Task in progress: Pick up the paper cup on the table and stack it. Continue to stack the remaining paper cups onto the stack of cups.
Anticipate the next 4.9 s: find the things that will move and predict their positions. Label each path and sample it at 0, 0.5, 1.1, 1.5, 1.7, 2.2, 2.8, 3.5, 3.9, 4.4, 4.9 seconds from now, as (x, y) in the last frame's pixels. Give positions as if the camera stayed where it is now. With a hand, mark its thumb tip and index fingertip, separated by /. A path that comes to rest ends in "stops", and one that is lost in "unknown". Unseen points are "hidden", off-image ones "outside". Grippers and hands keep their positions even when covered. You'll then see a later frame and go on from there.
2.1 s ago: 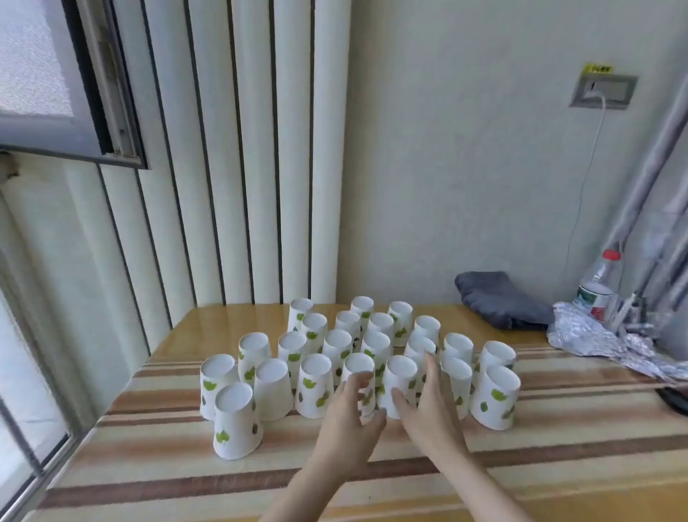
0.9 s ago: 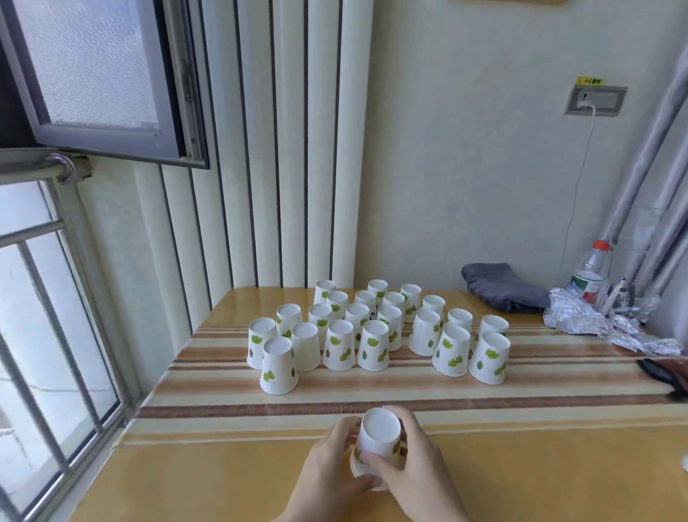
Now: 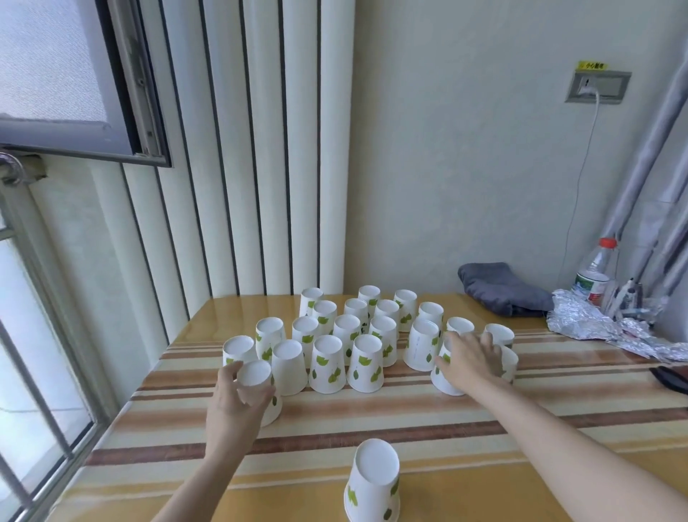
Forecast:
white paper cup with green leaves: (259, 392) (370, 426) (380, 511) hidden hidden hidden hidden hidden hidden hidden hidden
white paper cup with green leaves: (450, 368) (441, 378) (396, 407) (381, 476) (379, 476) (379, 476) (379, 476) hidden hidden hidden hidden
white paper cup with green leaves: (239, 355) (239, 355) (239, 355) (239, 355) (239, 355) (226, 336) (382, 472) hidden hidden hidden hidden
white paper cup with green leaves: (505, 365) (505, 365) (505, 365) (505, 365) (505, 365) (491, 373) (468, 403) (381, 484) (381, 460) (381, 460) hidden
plain white paper cup: (288, 366) (288, 366) (288, 366) (288, 366) (288, 366) (288, 366) (288, 366) (288, 366) (284, 363) (373, 348) (384, 486)
white paper cup with green leaves: (498, 337) (498, 337) (498, 337) (498, 337) (498, 337) (498, 337) (498, 337) (498, 337) (492, 348) (491, 344) (450, 370)
left hand: (273, 384)/(243, 361) (388, 430)/(367, 377) (342, 512)/(341, 463) (242, 393)/(206, 372) (246, 366)/(201, 349) (248, 335)/(221, 325) (397, 507)/(384, 444) (286, 384)/(257, 354) (298, 361)/(269, 343) (384, 358)/(368, 326) (395, 503)/(380, 444)
right hand: (436, 351)/(447, 343) (435, 377)/(454, 345) (398, 432)/(402, 365) (364, 510)/(363, 439) (415, 382)/(422, 365) (476, 369)/(501, 370) (464, 396)/(469, 381) outside/(376, 437) (486, 360)/(502, 345) (479, 333)/(498, 336) (457, 370)/(461, 353)

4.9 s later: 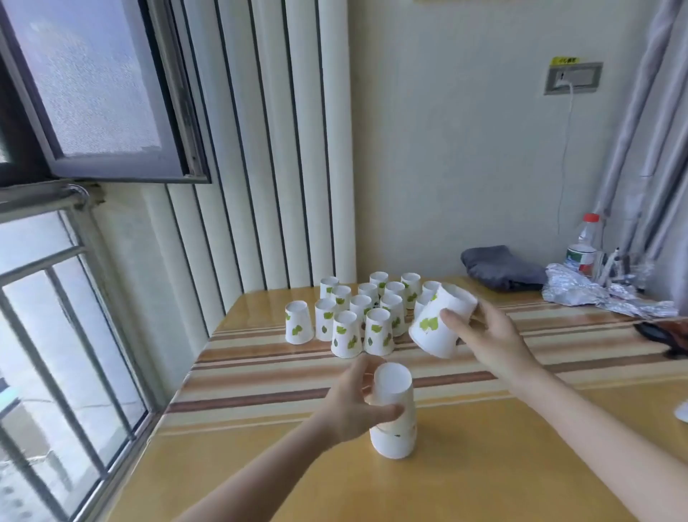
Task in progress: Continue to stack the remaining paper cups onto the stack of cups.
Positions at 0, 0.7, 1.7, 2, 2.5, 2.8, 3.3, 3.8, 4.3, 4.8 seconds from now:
white paper cup with green leaves: (442, 320) (399, 412) (399, 412) (399, 412) hidden hidden hidden hidden hidden hidden
white paper cup with green leaves: (299, 322) (299, 322) (347, 273) (391, 347) (394, 400) (391, 422) hidden hidden hidden hidden
white paper cup with green leaves: (455, 306) (455, 306) (467, 306) (473, 310) (434, 334) (397, 375) (395, 412) (395, 412) (395, 412) hidden
white paper cup with green leaves: (346, 334) (346, 334) (346, 334) (346, 334) (346, 334) (346, 334) (347, 331) (345, 317) (390, 330) (394, 391)
white paper cup with green leaves: (423, 305) (423, 305) (423, 305) (423, 305) (423, 305) (423, 305) (423, 305) (427, 315) (446, 319) (420, 341)
left hand: (401, 408)/(389, 373) (299, 352)/(289, 329) (358, 273)/(339, 247) (405, 347)/(393, 313) (411, 415)/(396, 371) (339, 404)/(344, 366) (355, 333)/(330, 312) (356, 309)/(340, 298) (407, 327)/(396, 294) (416, 402)/(401, 364)
right hand: (440, 309)/(443, 298) (422, 405)/(402, 355) (454, 295)/(475, 295) (464, 295)/(483, 293) (433, 324)/(436, 311) (392, 370)/(394, 342) (438, 329)/(434, 317) (415, 313)/(435, 303) (439, 312)/(454, 306) (416, 338)/(419, 313)

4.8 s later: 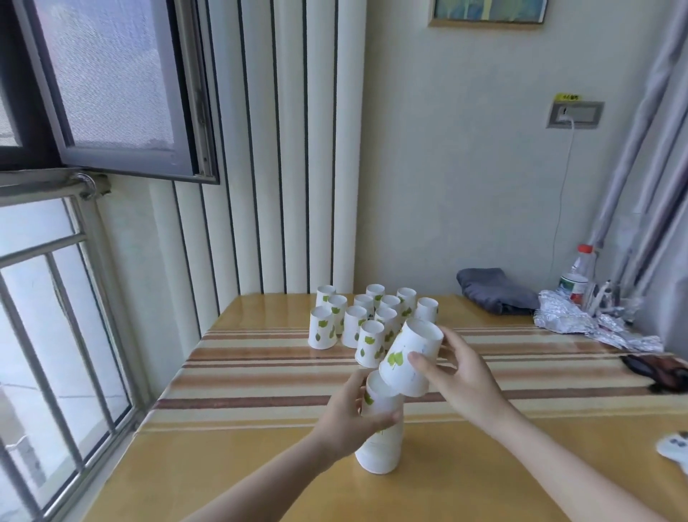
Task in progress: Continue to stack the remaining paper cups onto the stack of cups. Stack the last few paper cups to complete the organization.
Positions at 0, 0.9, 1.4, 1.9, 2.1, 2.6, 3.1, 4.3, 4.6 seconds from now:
white paper cup with green leaves: (411, 356) (383, 409) (383, 409) hidden hidden hidden hidden hidden hidden
white paper cup with green leaves: (321, 327) (322, 327) (344, 290) (385, 389) (382, 398) hidden hidden hidden hidden
white paper cup with green leaves: (370, 343) (370, 343) (379, 342) (452, 337) (421, 332) (380, 394) hidden hidden hidden
white paper cup with green leaves: (354, 325) (354, 325) (354, 325) (354, 325) (354, 325) (354, 325) (360, 330) (382, 395) (381, 414)
white paper cup with green leaves: (386, 322) (386, 322) (386, 322) (386, 322) (386, 322) (386, 322) (384, 326) (443, 310) (391, 357)
left hand: (402, 416)/(390, 378) (338, 325)/(313, 310) (359, 272)/(347, 263) (403, 396)/(400, 355) (399, 424)/(392, 377) (326, 347)/(327, 314) (370, 323)/(367, 301) (396, 401)/(402, 360) (331, 407)/(347, 360)
right hand: (408, 354)/(412, 329) (396, 339)/(404, 318) (367, 331)/(380, 324) (448, 325)/(459, 309) (421, 327)/(426, 297) (378, 376)/(375, 349) (386, 322)/(388, 298) (439, 302)/(450, 279) (385, 356)/(387, 322)

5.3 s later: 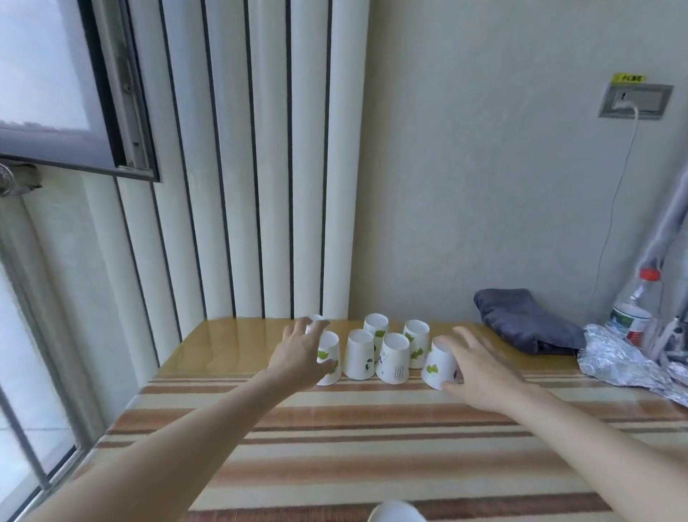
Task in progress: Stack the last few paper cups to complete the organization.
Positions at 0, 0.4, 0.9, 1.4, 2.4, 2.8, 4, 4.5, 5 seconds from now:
white paper cup with green leaves: (327, 357) (325, 364) (375, 344) (391, 507) hidden hidden hidden hidden hidden
white paper cup with green leaves: (440, 363) (438, 366) (463, 374) (484, 427) hidden hidden hidden hidden hidden
white paper cup with green leaves: (316, 322) (316, 322) (316, 322) (316, 322) (316, 322) (319, 340) outside hidden hidden
white paper cup with panda print: (393, 358) (393, 358) (393, 358) (393, 358) (392, 356) (392, 357) (533, 481) outside (400, 518)
left hand: (335, 357)/(329, 318) (335, 352)/(336, 328) (394, 345)/(400, 292) outside/(412, 463) (317, 349)/(291, 316) (328, 331)/(314, 308) outside/(435, 494) (291, 493)/(302, 430) (350, 356)/(340, 318)
right hand: (438, 379)/(435, 335) (428, 362)/(428, 333) (459, 364)/(456, 335) (502, 424)/(478, 370) (392, 365)/(412, 346) (380, 353)/(398, 340) (532, 467)/(535, 428) outside/(396, 509) (443, 373)/(444, 336)

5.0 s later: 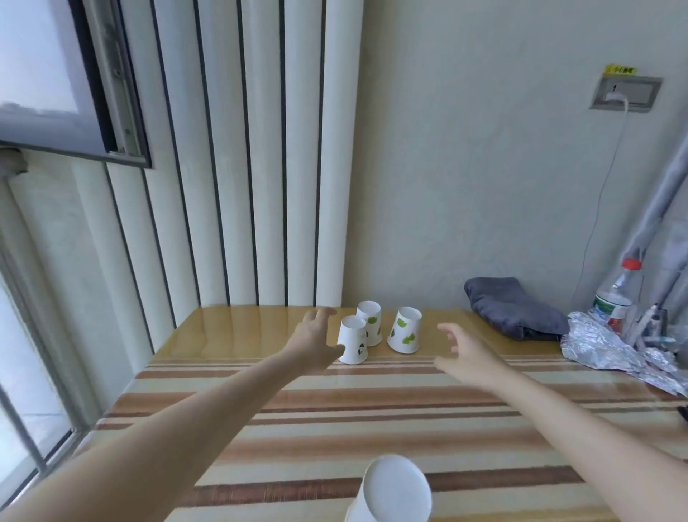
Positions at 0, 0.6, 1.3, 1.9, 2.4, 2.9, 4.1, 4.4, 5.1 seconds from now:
white paper cup with panda print: (351, 339) (350, 336) (304, 294) (345, 328) outside hidden hidden hidden hidden
white paper cup with green leaves: (404, 329) (404, 333) (395, 329) (409, 336) (494, 416) outside (384, 470) (384, 470) hidden
white paper cup with green leaves: (369, 322) (369, 322) (369, 322) (369, 322) (369, 322) (369, 322) (366, 307) (390, 332) outside
left hand: (343, 343)/(334, 306) (361, 333)/(349, 309) (321, 292)/(309, 256) (370, 330)/(352, 269) outside/(418, 448) (279, 509)/(319, 395) (382, 303)/(362, 281) (425, 330)/(399, 278) outside/(406, 455)
right hand: (433, 359)/(435, 324) (401, 335)/(400, 310) (386, 320)/(399, 321) (395, 325)/(425, 302) (482, 385)/(489, 332) outside/(374, 478) (426, 377)/(422, 365) (464, 415)/(461, 401) (538, 512)/(530, 498)

